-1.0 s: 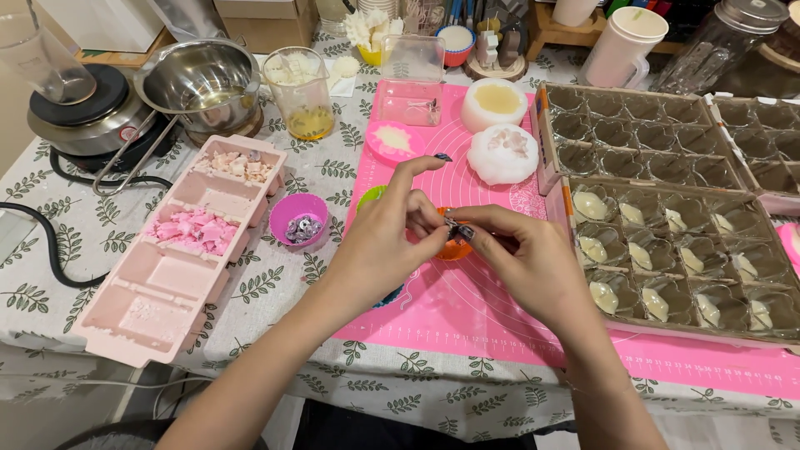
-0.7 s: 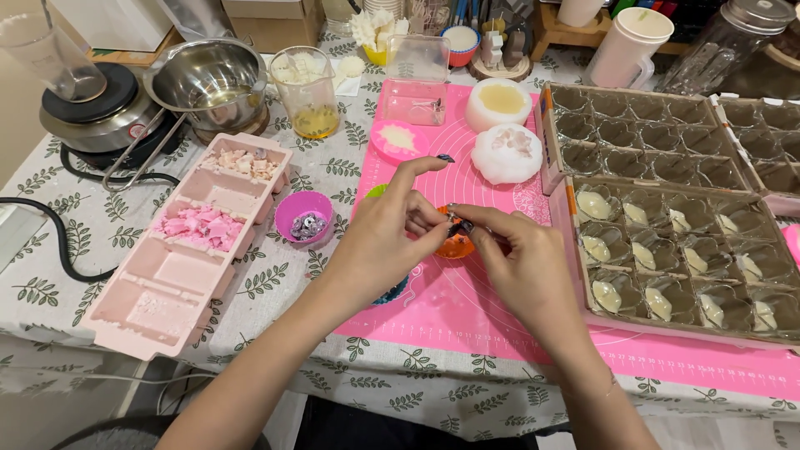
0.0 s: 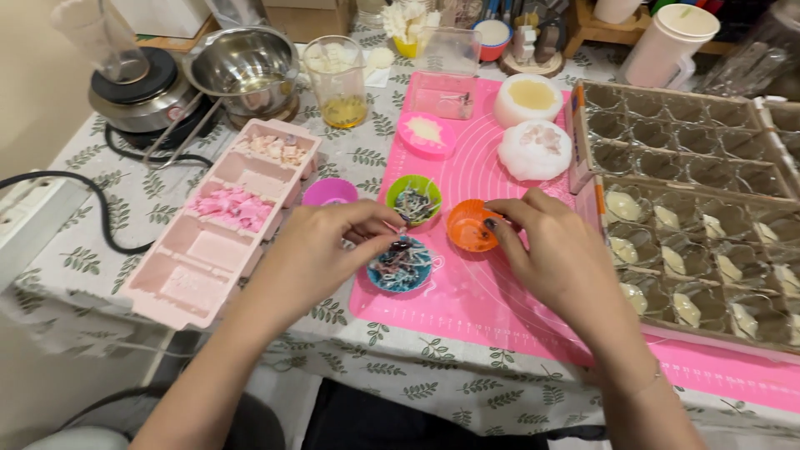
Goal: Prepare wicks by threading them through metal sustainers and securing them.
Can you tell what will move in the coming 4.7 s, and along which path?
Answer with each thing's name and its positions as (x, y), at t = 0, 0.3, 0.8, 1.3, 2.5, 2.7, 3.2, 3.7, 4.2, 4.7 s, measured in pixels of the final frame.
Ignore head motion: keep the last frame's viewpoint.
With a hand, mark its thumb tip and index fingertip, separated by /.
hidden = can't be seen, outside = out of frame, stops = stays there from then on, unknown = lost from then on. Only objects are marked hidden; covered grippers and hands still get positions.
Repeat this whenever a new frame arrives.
small metal clippers: (508, 225) (511, 218) (503, 210) (498, 209) (486, 210) (484, 210) (513, 235) (513, 238) (509, 234) (506, 222)
short wick with metal sustainer: (401, 238) (398, 254) hidden hidden hidden hidden hidden hidden hidden hidden
short wick with metal sustainer: hidden hidden (414, 199) (404, 182) (482, 205) (476, 204) (393, 226) hidden hidden hidden
left hand: (391, 239)/(393, 223) (382, 264)/(386, 244) (402, 194)/(407, 173) (387, 189)/(386, 156) (462, 211)/(435, 168) (451, 212)/(420, 169) (376, 235)/(351, 191) (379, 253)/(353, 200) (396, 200)/(395, 163) (404, 199)/(405, 156)
right hand: (499, 228)/(495, 208) (499, 226)/(498, 205) (516, 221)/(498, 186) (510, 223)/(492, 193) (493, 233)/(486, 203) (495, 233)/(487, 198) (504, 238)/(496, 206) (504, 244)/(492, 226) (499, 246)/(506, 234) (498, 235)/(506, 217)

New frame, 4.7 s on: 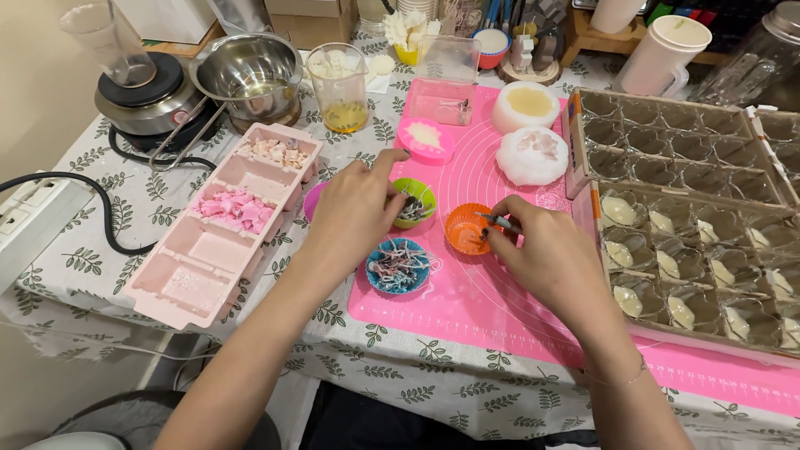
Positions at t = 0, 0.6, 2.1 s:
left hand: (402, 198)/(402, 156) (405, 201)/(418, 157) (392, 257)/(400, 205)
right hand: (494, 234)/(501, 216) (484, 229)/(499, 215) (486, 221)/(492, 200)

